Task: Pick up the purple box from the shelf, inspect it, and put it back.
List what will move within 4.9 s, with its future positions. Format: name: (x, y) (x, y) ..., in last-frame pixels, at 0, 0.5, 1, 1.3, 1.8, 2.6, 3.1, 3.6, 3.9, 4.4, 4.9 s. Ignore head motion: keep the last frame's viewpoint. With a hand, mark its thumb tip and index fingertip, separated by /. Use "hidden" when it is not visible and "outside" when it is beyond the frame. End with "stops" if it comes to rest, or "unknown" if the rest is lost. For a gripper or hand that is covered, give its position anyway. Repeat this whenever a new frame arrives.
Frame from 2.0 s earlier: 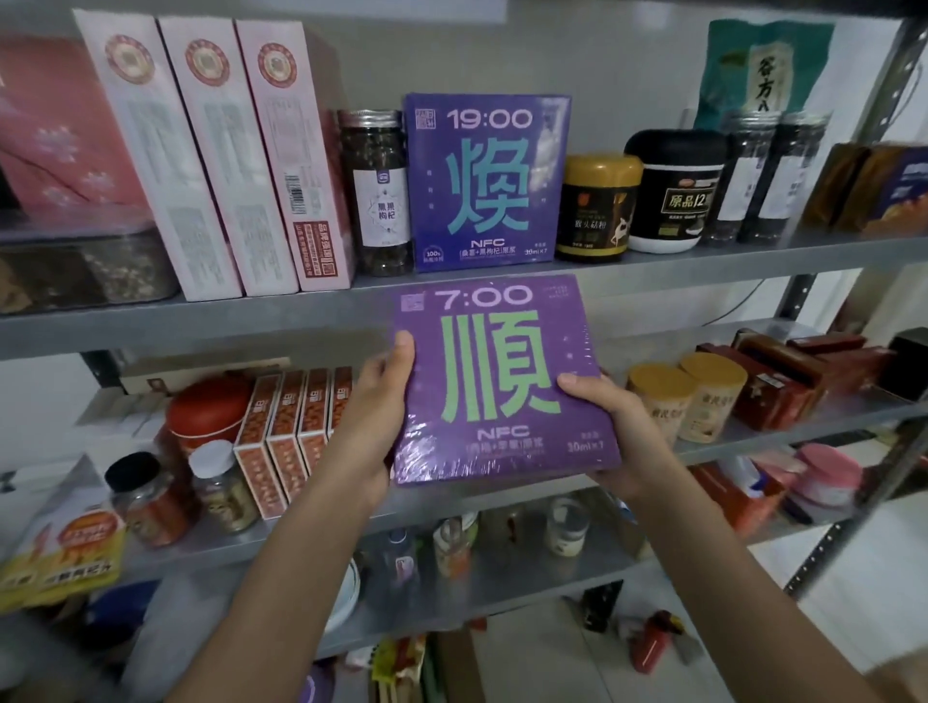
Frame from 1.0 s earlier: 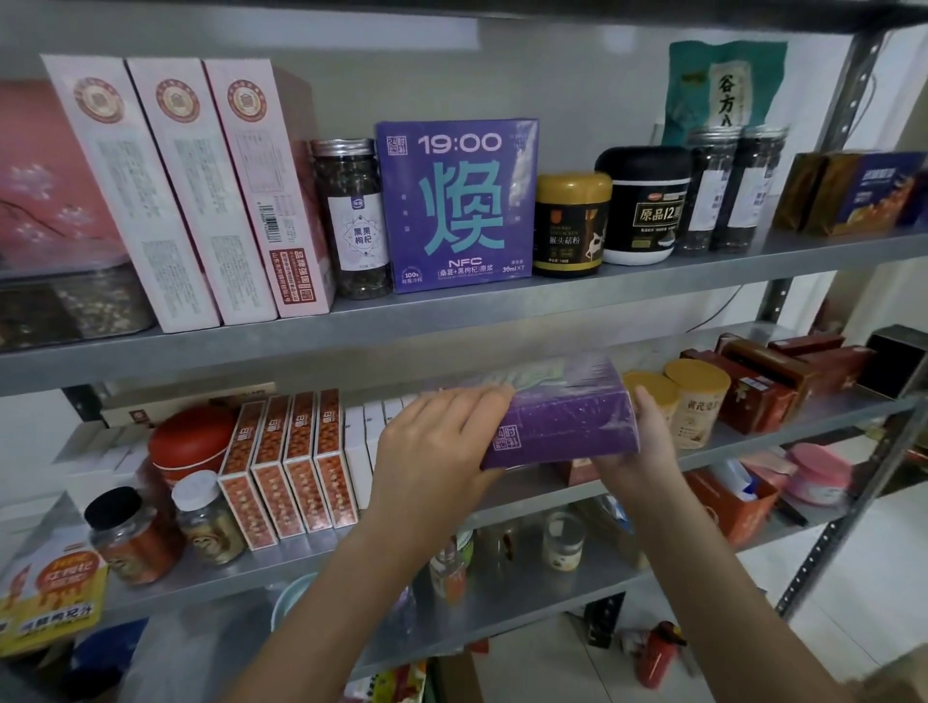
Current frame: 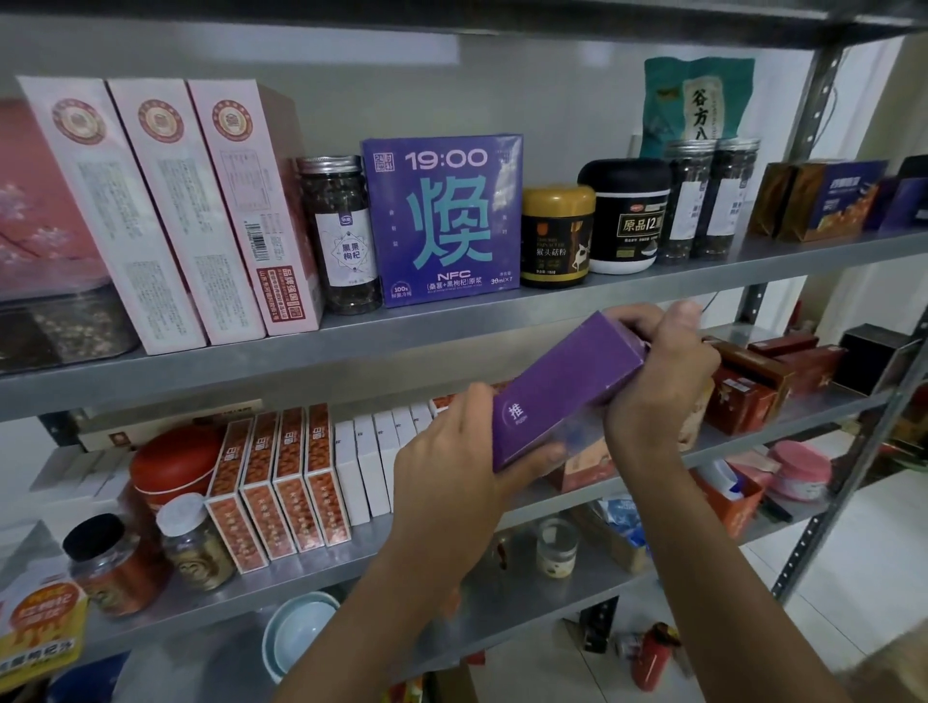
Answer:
purple 7:00 box: (568, 386) (509, 354) (520, 338) (483, 340) (496, 281) (498, 208) (477, 222) stops
yellow-lidded jar: (557, 235) (557, 235) (557, 235) (557, 235) (557, 235) (557, 235) (557, 235) (557, 235) (612, 209) (613, 204) (632, 195)
left hand: (569, 452)/(511, 395) (438, 350)/(448, 361) (559, 383)/(510, 315) (492, 343)/(464, 304) (416, 240)/(436, 254) (446, 197)/(403, 141) (441, 214)/(412, 123) (433, 204)/(422, 126) (434, 200)/(421, 128) (458, 245)/(436, 130) (453, 238)/(433, 114)
right hand: (688, 298)/(594, 317) (582, 409)/(552, 357) (488, 415)/(532, 336) (495, 431)/(505, 331) (573, 300)/(542, 286) (542, 242)/(616, 108) (517, 243)/(568, 127) (573, 221)/(582, 184) (552, 283)/(573, 185) (567, 302)/(555, 189) (593, 301)/(593, 189)

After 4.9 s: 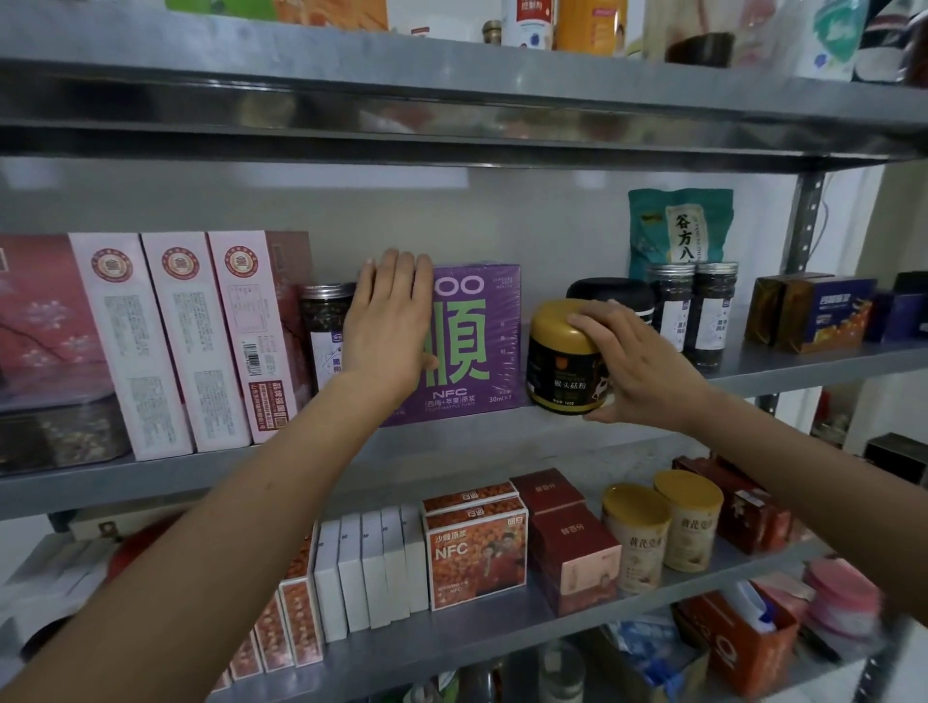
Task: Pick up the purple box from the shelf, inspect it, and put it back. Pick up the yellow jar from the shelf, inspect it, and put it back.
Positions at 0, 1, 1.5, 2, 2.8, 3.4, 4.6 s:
yellow-lidded jar: (568, 357) (541, 396) (557, 434) (551, 451) (553, 449) (554, 450) (621, 403)
left hand: (438, 354)/(420, 250) (491, 332)/(554, 360) (536, 340)/(543, 362) (499, 385)/(566, 429) (510, 391)/(570, 436) (555, 413)/(554, 419) (637, 415)/(580, 337)
right hand: (576, 416)/(570, 313) (564, 459)/(588, 288) (566, 498)/(539, 342) (562, 495)/(558, 364) (573, 506)/(591, 334) (558, 519)/(564, 349) (605, 478)/(621, 345)

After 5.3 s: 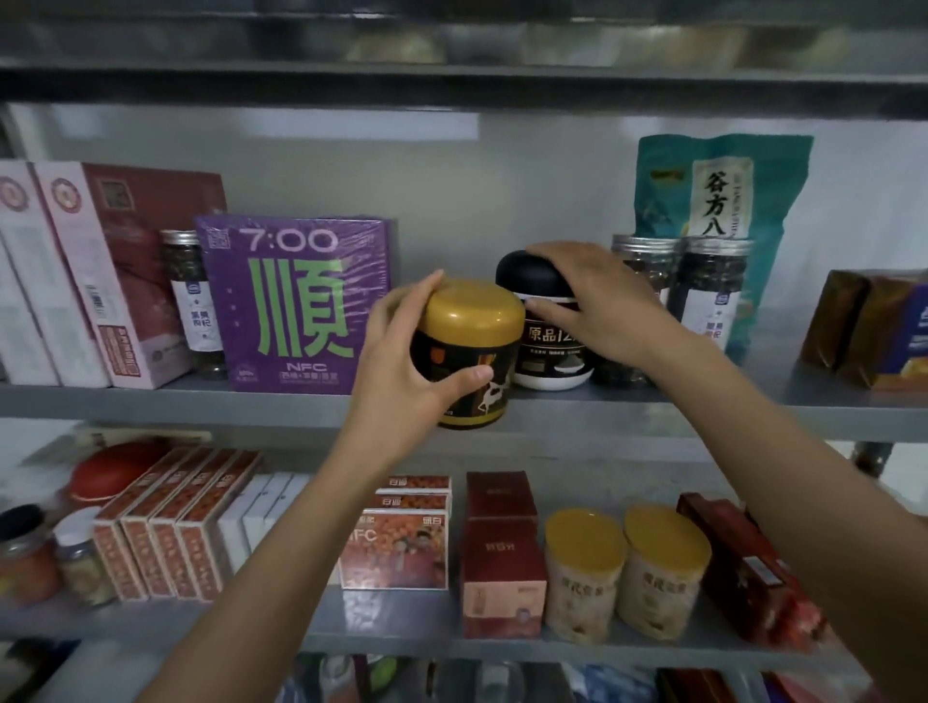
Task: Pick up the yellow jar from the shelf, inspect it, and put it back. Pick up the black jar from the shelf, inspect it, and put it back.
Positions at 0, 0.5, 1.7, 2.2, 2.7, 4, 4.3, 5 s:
yellow-lidded jar: (467, 352) (462, 347) (467, 340) (442, 334) stops
black jar with white base: (548, 322) (547, 322) (561, 328) (575, 371) (562, 390) (594, 408) (618, 393) (601, 372)
left hand: (490, 370)/(443, 272) (477, 356)/(460, 278) (460, 344)/(472, 267) (501, 316)/(565, 335) (489, 344)/(564, 364) (527, 353)/(594, 363) (520, 333)/(559, 318) (523, 363)/(600, 362)
right hand: (525, 298)/(525, 248) (534, 305)/(529, 247) (559, 414)/(556, 270) (545, 462)/(557, 287) (545, 525)/(656, 297) unknown

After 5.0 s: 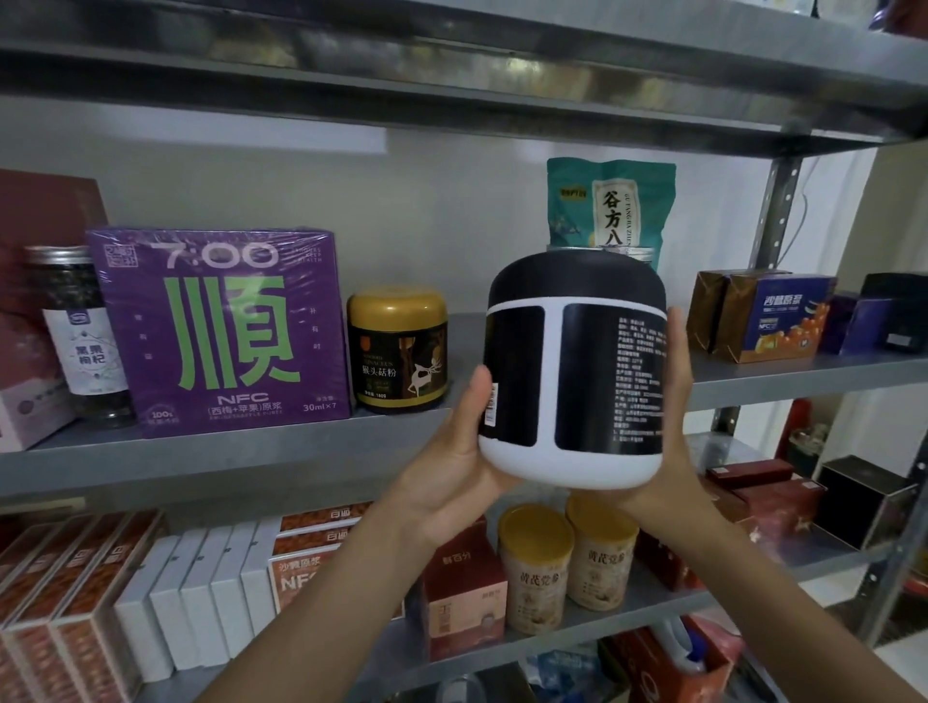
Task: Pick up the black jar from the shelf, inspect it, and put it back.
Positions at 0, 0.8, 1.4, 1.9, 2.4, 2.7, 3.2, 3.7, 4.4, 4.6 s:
black jar with white base: (574, 368) (562, 326) (573, 353) (558, 317) (574, 351) (524, 328) (493, 331) (492, 323) stops
silver-capped glass bottle: (582, 269) (582, 269) (582, 269) (582, 269) (582, 269) (582, 269) (582, 269) (582, 269) (638, 260) (704, 247)
left hand: (516, 366)/(563, 360) (532, 337)/(541, 318) (576, 356)/(549, 324) (552, 308)/(529, 288) (588, 365)/(526, 283) (468, 303)/(434, 258) (493, 362)/(461, 270) (489, 357)/(463, 249) (613, 288)/(560, 222) (640, 223)/(620, 246)
right hand: (560, 445)/(664, 306) (549, 408)/(665, 287) (553, 422)/(641, 291) (612, 405)/(620, 295) (568, 429)/(634, 278) (510, 393)/(570, 263) (476, 373)/(542, 262) (584, 252)/(598, 201) (605, 221)/(610, 177) (672, 149)/(653, 173)

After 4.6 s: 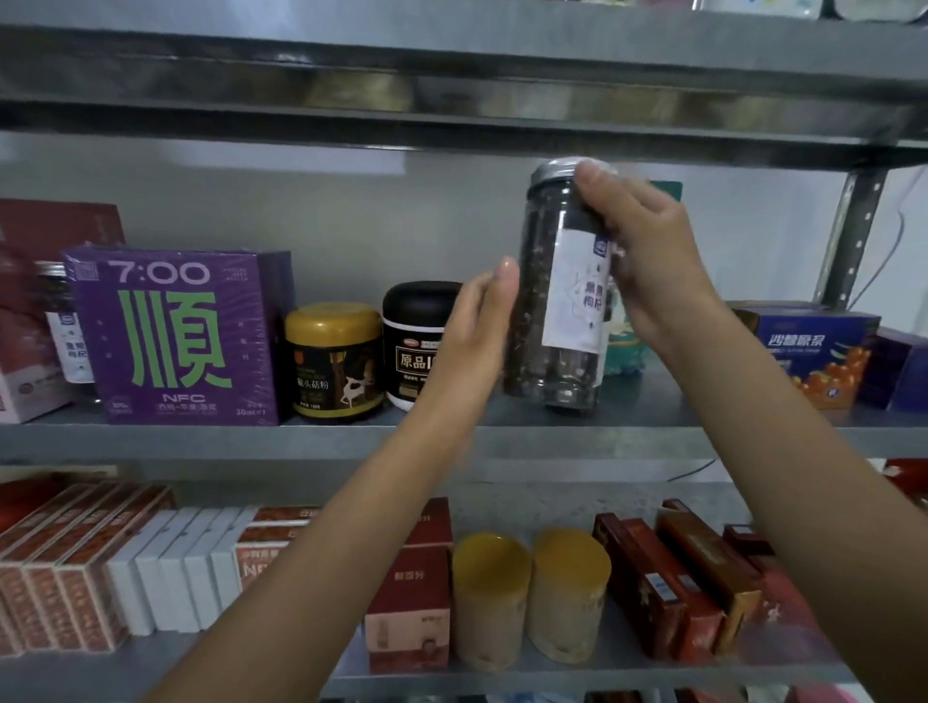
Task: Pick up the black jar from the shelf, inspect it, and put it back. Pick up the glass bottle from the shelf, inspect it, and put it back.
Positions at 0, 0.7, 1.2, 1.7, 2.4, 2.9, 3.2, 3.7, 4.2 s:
silver-capped glass bottle: (563, 284) (589, 437) (523, 421) (477, 422) (537, 369) (564, 362) (547, 333) (502, 348) (504, 345)
left hand: (516, 255)/(536, 275) (547, 381)/(625, 427) (508, 411)/(630, 467) (447, 393)/(564, 443) (506, 378)/(592, 403) (589, 419)/(568, 376) (527, 369)/(519, 341) (452, 320)/(436, 283) (451, 319)/(437, 283)
right hand: (562, 178)/(561, 201) (559, 317)/(566, 329) (555, 293)/(530, 304) (489, 319)/(474, 341) (561, 247)/(532, 258) (583, 295)/(552, 255) (569, 266)/(553, 214) (496, 298)/(495, 260) (503, 299)/(507, 266)

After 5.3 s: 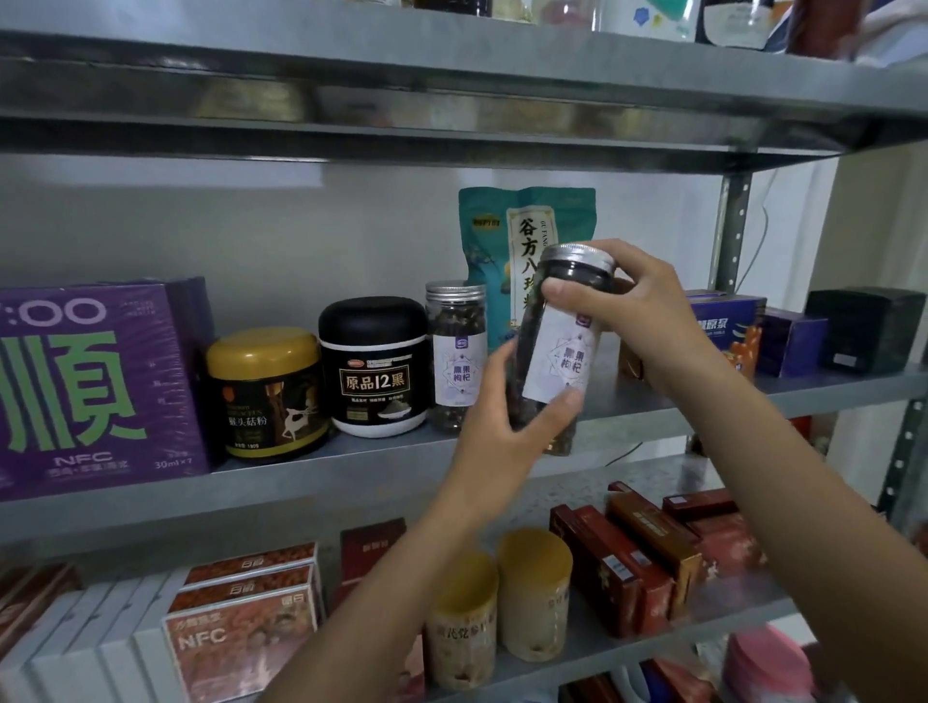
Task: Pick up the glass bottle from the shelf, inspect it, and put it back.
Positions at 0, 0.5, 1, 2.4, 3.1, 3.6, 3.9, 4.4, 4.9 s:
silver-capped glass bottle: (558, 348) (578, 377) (597, 405) (590, 426) (581, 413) (551, 347) (517, 354) stops

